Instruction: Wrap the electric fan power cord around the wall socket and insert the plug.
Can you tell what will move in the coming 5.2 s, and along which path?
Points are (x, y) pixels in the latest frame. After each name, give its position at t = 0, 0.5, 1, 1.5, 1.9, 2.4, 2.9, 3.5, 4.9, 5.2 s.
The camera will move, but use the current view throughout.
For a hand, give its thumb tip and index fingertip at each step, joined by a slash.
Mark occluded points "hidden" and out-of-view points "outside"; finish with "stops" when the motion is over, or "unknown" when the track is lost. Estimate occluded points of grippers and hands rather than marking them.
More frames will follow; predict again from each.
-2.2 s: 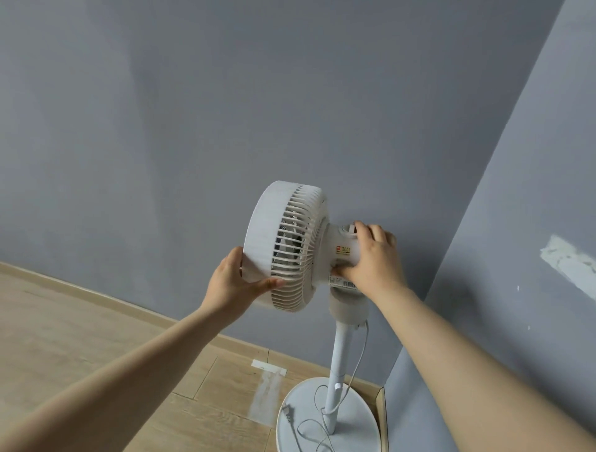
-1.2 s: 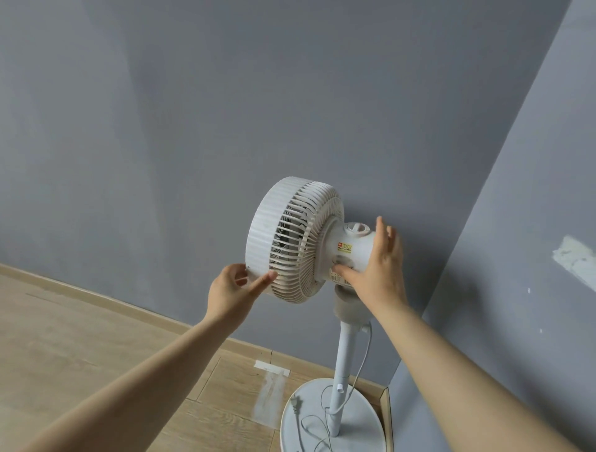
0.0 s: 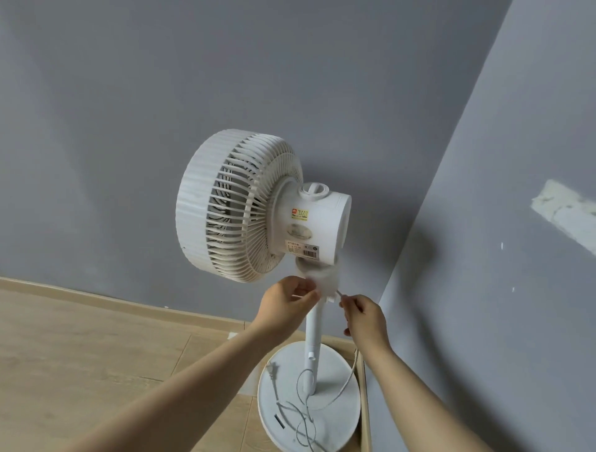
white power cord with plug: (352, 371) (376, 393) outside outside outside outside hidden hidden hidden outside
left hand: (319, 289)/(316, 289) (325, 293)/(320, 289) (360, 310)/(367, 328) (380, 321)/(378, 333) (384, 321)/(384, 331) (389, 297)/(385, 304) (409, 274)/(404, 276) (411, 347)/(422, 357) outside outside
right hand: (346, 296)/(340, 310) (372, 323)/(359, 332) (410, 341)/(395, 346) (412, 389)/(397, 381) (442, 425)/(421, 430) (468, 431)/outside (496, 423)/(474, 445) (522, 451)/outside (545, 388)/(523, 397) (518, 393)/(494, 424)

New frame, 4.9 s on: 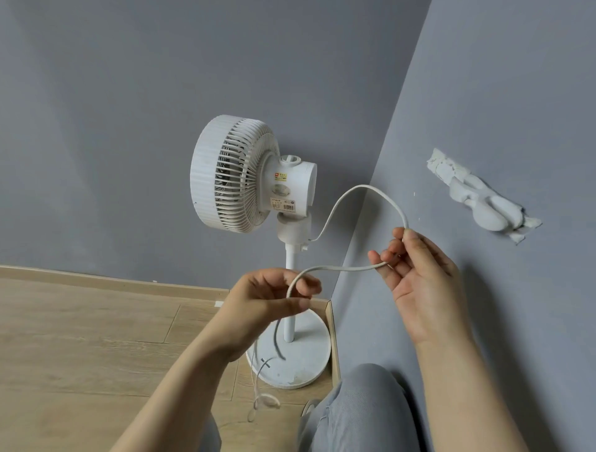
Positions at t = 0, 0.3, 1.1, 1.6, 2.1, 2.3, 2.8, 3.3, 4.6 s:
white power cord with plug: (349, 268) (344, 282) (417, 311) (443, 283) (457, 280) (459, 286) (499, 236) (453, 287) (361, 259)
left hand: (308, 309)/(311, 299) (318, 328)/(320, 316) (397, 210)/(400, 223) (429, 214)/(420, 225) (441, 173)/(433, 179) (437, 188)/(451, 204) (415, 205)/(417, 197) (390, 236)/(395, 236) (340, 263)/(343, 278)
right hand: (403, 232)/(391, 232) (390, 231)/(375, 234) (440, 232)/(426, 247) (473, 212)/(458, 221) (506, 214)/(491, 217) (514, 220)/(495, 222) (514, 251)/(490, 244) (481, 253)/(468, 247) (377, 246)/(371, 242)

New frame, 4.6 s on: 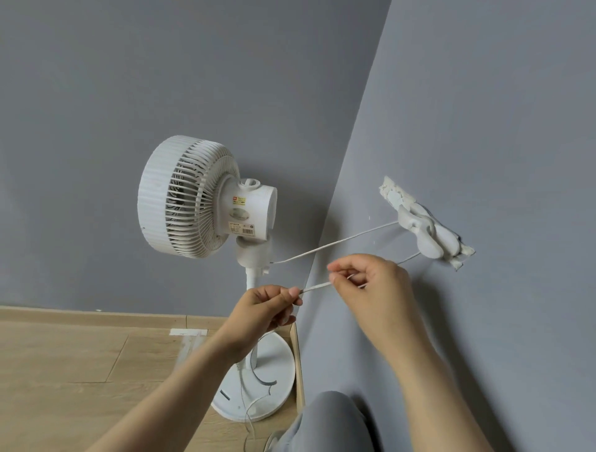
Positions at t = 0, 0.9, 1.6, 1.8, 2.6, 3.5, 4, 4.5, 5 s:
white power cord with plug: (319, 286) (292, 265) (318, 233) (328, 226) (348, 203) (367, 226) (377, 254) (380, 286) (364, 292)
left hand: (298, 290)/(302, 305) (272, 287)/(279, 301) (269, 274)/(279, 287) (280, 270)/(290, 283) (296, 246)/(309, 258) (294, 251)/(306, 263) (302, 259)/(315, 273) (296, 271)/(308, 285) (299, 273)/(312, 291)
right hand: (334, 273)/(328, 269) (310, 254)/(310, 257) (355, 200)/(356, 203) (370, 188)/(370, 192) (413, 161)/(412, 164) (430, 196)/(427, 199) (441, 245)/(450, 245) (437, 300)/(435, 297) (393, 300)/(394, 289)

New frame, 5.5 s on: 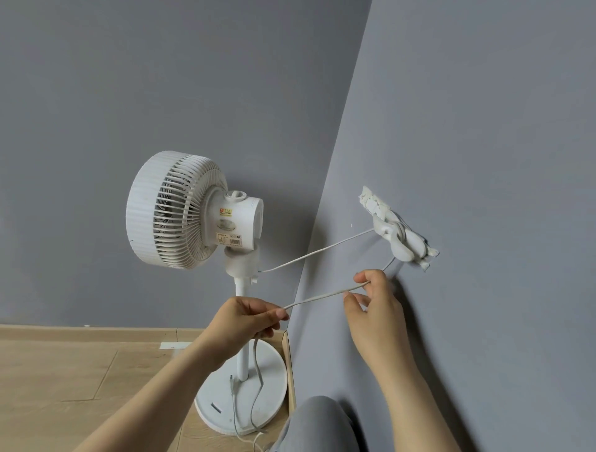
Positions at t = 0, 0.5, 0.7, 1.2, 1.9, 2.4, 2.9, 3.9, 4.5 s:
white power cord with plug: (330, 295) (317, 286) (308, 282) (300, 246) (331, 209) (338, 197) (351, 208) (354, 282) (342, 268)
left hand: (285, 312)/(288, 318) (283, 315)/(279, 317) (280, 302)/(274, 313) (262, 273)/(271, 287) (291, 235)/(301, 249) (295, 230)/(306, 240) (306, 240)/(315, 253) (301, 271)/(309, 282) (298, 294)/(305, 304)
right hand: (351, 294)/(352, 279) (329, 285)/(323, 277) (325, 273)/(314, 261) (321, 237)/(315, 240) (366, 190)/(367, 191) (376, 179)/(384, 189) (408, 198)/(396, 210) (392, 294)/(385, 282) (368, 268)/(361, 248)

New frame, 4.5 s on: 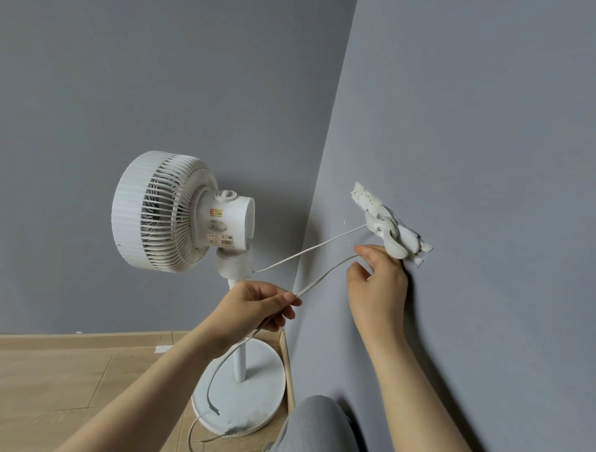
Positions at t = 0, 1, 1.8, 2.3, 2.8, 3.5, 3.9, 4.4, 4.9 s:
white power cord with plug: (335, 267) (298, 275) (277, 261) (289, 243) (297, 230) (314, 214) (319, 215) (330, 243) (336, 275)
left hand: (291, 295)/(299, 305) (265, 287)/(255, 298) (244, 275)/(249, 292) (251, 277)/(256, 306) (257, 276)/(262, 301) (274, 264)/(280, 286) (272, 268)/(279, 288) (274, 279)/(281, 299) (269, 288)/(275, 305)
right hand: (361, 265)/(354, 246) (312, 267)/(298, 252) (296, 253)/(293, 257) (316, 230)/(311, 234) (331, 208)/(330, 210) (359, 183)/(356, 185) (374, 183)/(372, 184) (397, 228)/(389, 227) (401, 254)/(388, 255)

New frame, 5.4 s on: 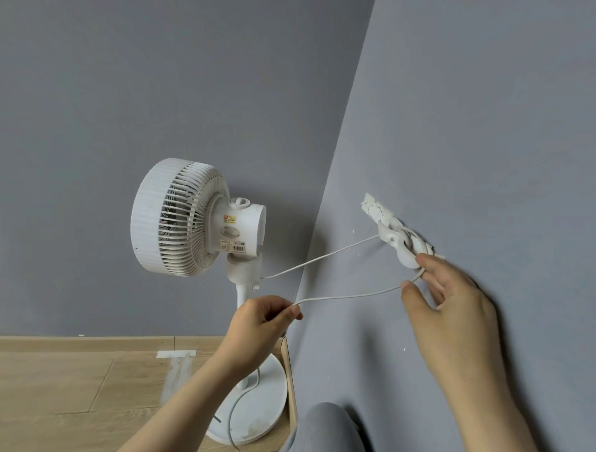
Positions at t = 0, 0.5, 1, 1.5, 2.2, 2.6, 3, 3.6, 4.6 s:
white power cord with plug: (361, 295) (358, 290) (345, 281) (307, 295) (292, 283) (293, 257) (312, 243) (328, 232) (336, 226)
left hand: (295, 304)/(300, 318) (291, 305)/(298, 319) (292, 308)/(296, 315) (281, 307)/(286, 318) (266, 309)/(271, 319) (262, 305)/(269, 315) (260, 306)/(267, 314) (274, 293)/(285, 299) (273, 282)/(286, 287)
right hand: (407, 285)/(412, 253) (385, 286)/(397, 249) (374, 284)/(377, 256) (324, 293)/(312, 280) (301, 276)/(303, 276) (311, 247)/(316, 250) (336, 221)/(339, 225) (360, 200)/(362, 203) (385, 188)/(389, 209)

